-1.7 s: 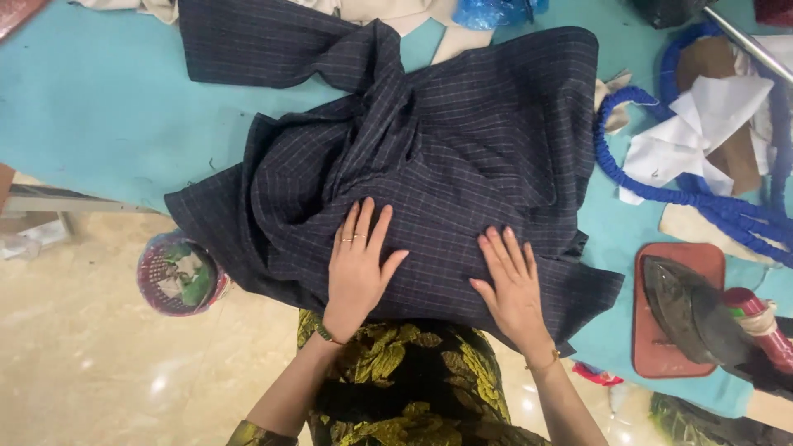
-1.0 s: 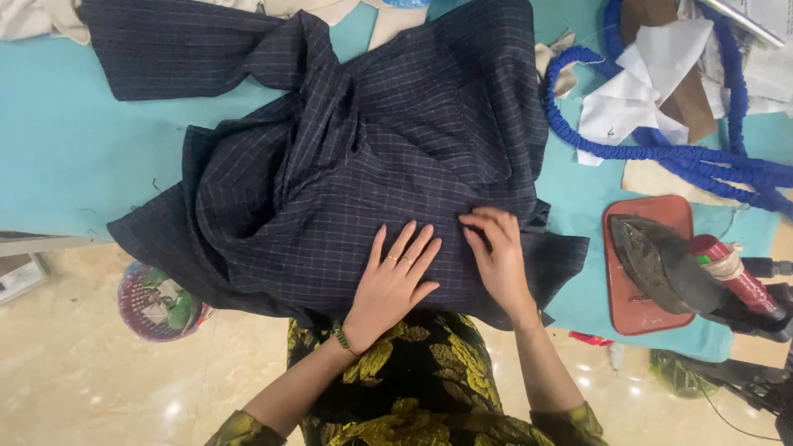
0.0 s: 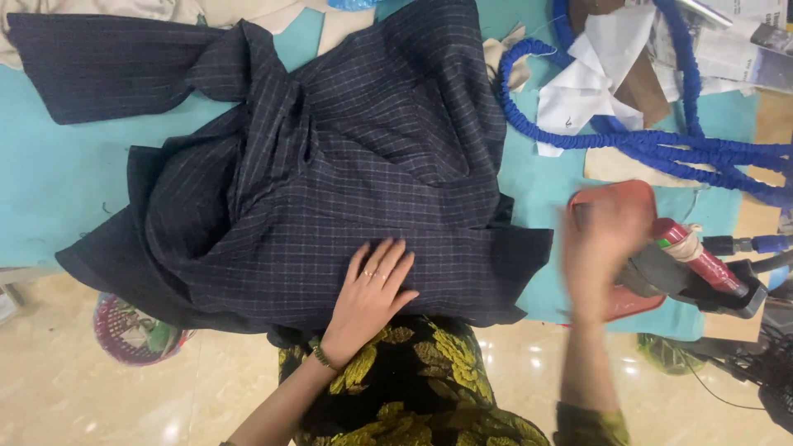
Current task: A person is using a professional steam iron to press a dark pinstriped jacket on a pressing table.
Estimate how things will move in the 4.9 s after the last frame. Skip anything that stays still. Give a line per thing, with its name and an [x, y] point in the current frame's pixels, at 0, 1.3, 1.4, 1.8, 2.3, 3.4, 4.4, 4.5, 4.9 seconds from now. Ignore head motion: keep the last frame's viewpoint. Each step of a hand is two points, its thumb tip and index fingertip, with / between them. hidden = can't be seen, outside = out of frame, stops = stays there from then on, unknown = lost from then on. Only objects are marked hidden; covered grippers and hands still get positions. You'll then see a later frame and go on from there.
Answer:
dark pinstriped jacket: [320, 180] [320, 180] [320, 180] [320, 180] [320, 180] [318, 199] [300, 192] stops
steam iron with red handle: [669, 260] [669, 260] [669, 260] [669, 260] [669, 260] [646, 258] [382, 260] [350, 253] [431, 265]
left hand: [422, 291]/[414, 262] [454, 285]/[432, 247] [455, 286]/[432, 248] [453, 290]/[430, 252] [449, 289]/[430, 255] [252, 216]/[215, 193] [221, 180]/[227, 191] stops
right hand: [546, 209]/[580, 186] [438, 228]/[433, 228] [437, 228]/[435, 229] [430, 231]/[438, 240] [452, 209]/[449, 202] [654, 242]/[672, 231] [360, 266]/[389, 240] [332, 256]/[361, 229] [414, 264]/[443, 240]

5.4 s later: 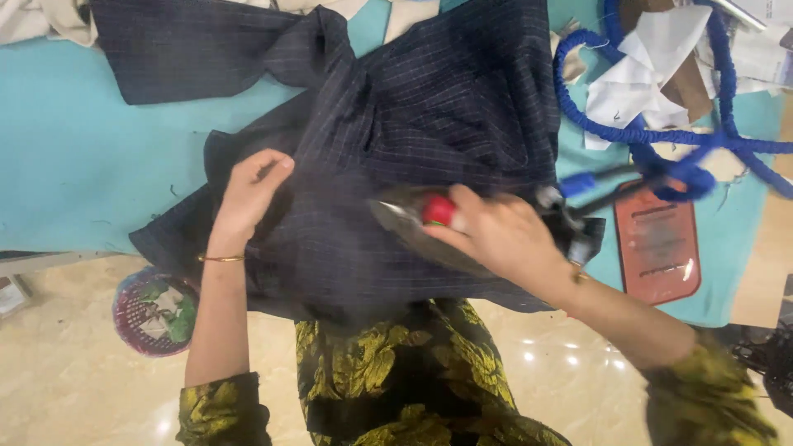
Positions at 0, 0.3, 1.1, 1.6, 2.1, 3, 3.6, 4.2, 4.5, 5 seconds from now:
dark pinstriped jacket: [365, 173] [373, 173] [373, 173] [386, 177] [388, 193] [379, 190] [383, 190] [385, 195] [389, 201] [379, 189]
steam iron with red handle: [456, 229] [458, 237] [687, 245] [689, 248] [689, 248] [689, 248] [689, 248] [689, 248] [694, 243] [529, 262]
left hand: [293, 160]/[297, 165] [267, 156]/[271, 154] [423, 263]/[409, 224] [294, 226]/[288, 226] [347, 230]/[327, 225] [388, 280]/[365, 237] [394, 257]/[370, 217] [376, 265]/[360, 224] [312, 209]/[299, 198] [315, 194]/[286, 213]
right hand: [436, 235]/[461, 204] [434, 261]/[452, 223] [707, 231]/[702, 211] [505, 209]/[507, 223] [561, 223]/[566, 240] [411, 212]/[396, 183] [458, 253]/[460, 213] [682, 227]/[715, 217] [695, 227]/[702, 209] [530, 248]/[541, 225]

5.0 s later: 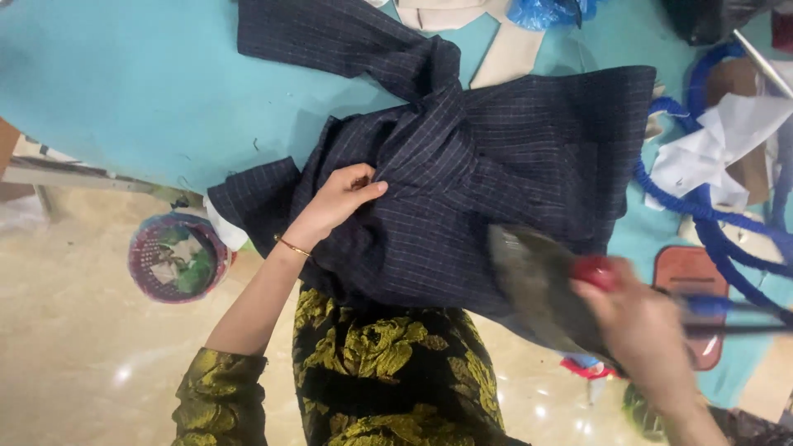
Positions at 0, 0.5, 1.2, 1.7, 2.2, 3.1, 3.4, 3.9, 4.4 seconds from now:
dark pinstriped jacket: [446, 192] [444, 177] [442, 178] [442, 178] [442, 178] [457, 193] [444, 185] [448, 258] [464, 248]
steam iron with red handle: [576, 297] [466, 252] [457, 241] [462, 235] [547, 326] [719, 331] stops
left hand: [386, 182]/[355, 192] [376, 176]/[373, 182] [295, 110]/[313, 125] [198, 163]/[193, 155] [362, 248]/[381, 221] [407, 177]/[368, 138] [399, 154]/[382, 148] [337, 244]/[328, 230] [335, 223]/[341, 201]
right hand: [582, 284]/[597, 265] [436, 247]/[473, 225] [423, 243]/[458, 226] [425, 237]/[467, 219] [525, 346]/[541, 325] [705, 232]/[710, 218] [588, 142]/[614, 133] [656, 262]/[658, 260] [664, 273]/[656, 281]

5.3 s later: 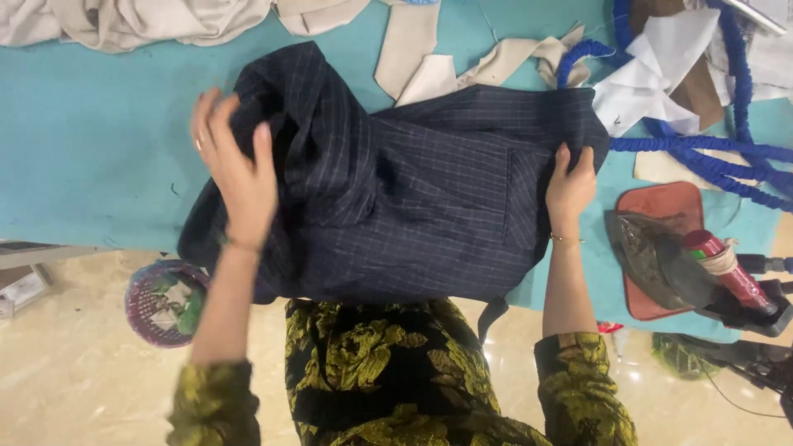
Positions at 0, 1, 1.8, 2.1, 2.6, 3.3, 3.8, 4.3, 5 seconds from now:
left hand: [284, 130]/[254, 101] [432, 251]/[410, 174] [435, 257]/[406, 173] [464, 234]/[462, 175] [463, 240]/[444, 161] [463, 242]/[445, 162] [476, 242]/[467, 166] [466, 253]/[457, 172] [481, 297]/[492, 240]
right hand: [566, 147]/[575, 154] [482, 211]/[498, 160] [534, 176]/[543, 181] [470, 213]/[474, 199] [568, 177]/[559, 192] [556, 186]/[553, 200] [505, 214]/[504, 195] [507, 239]/[506, 206] [478, 210]/[488, 196]

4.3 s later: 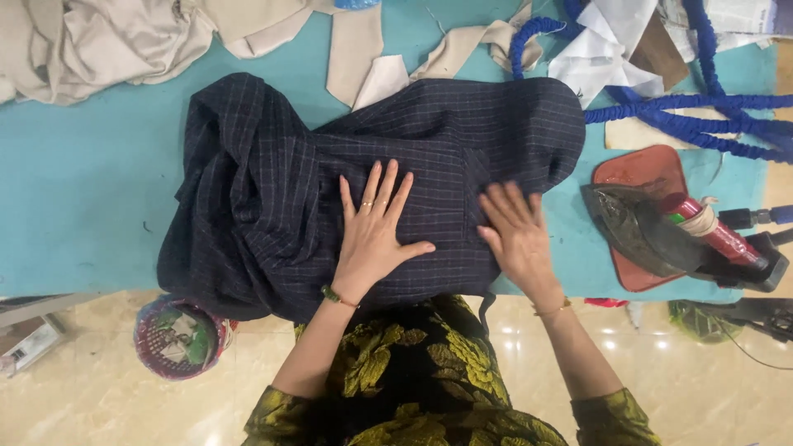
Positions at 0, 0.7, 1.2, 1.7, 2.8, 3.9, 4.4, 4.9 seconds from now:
left hand: [435, 252]/[412, 173] [459, 293]/[459, 235] [451, 225]/[441, 185] [450, 230]/[437, 184] [449, 232]/[437, 184] [452, 246]/[449, 216] [466, 266]/[456, 238] [465, 271]/[453, 243]
right hand: [476, 232]/[470, 200] [443, 208]/[450, 192] [451, 204]/[449, 198] [441, 209]/[442, 206] [457, 187]/[460, 192] [494, 157]/[495, 152] [445, 196]/[457, 175] [448, 185]/[458, 173]

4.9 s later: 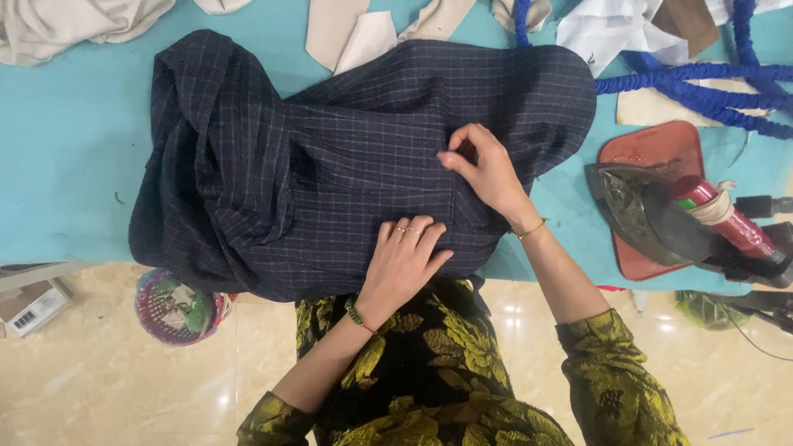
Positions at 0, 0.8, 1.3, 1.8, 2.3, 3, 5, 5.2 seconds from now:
dark pinstriped jacket: [354, 171] [354, 171] [349, 179] [331, 181] [341, 179] stops
steam iron with red handle: [675, 217] [675, 217] [684, 224] [381, 220] [373, 232] [319, 224] [616, 251] [616, 251]
left hand: [452, 255]/[441, 225] [359, 218]/[317, 181] [284, 162]/[210, 139] [221, 194]/[198, 188] [226, 257]/[214, 251] [238, 285]/[230, 262] [346, 257]/[282, 216] [342, 265]/[265, 221]
right hand: [438, 162]/[451, 149] [648, 168]/[706, 137] [720, 194]/[731, 215] [368, 222]/[396, 192] [370, 230]/[399, 198] [323, 213]/[350, 176] [346, 227]/[317, 191] [371, 135]/[369, 98]

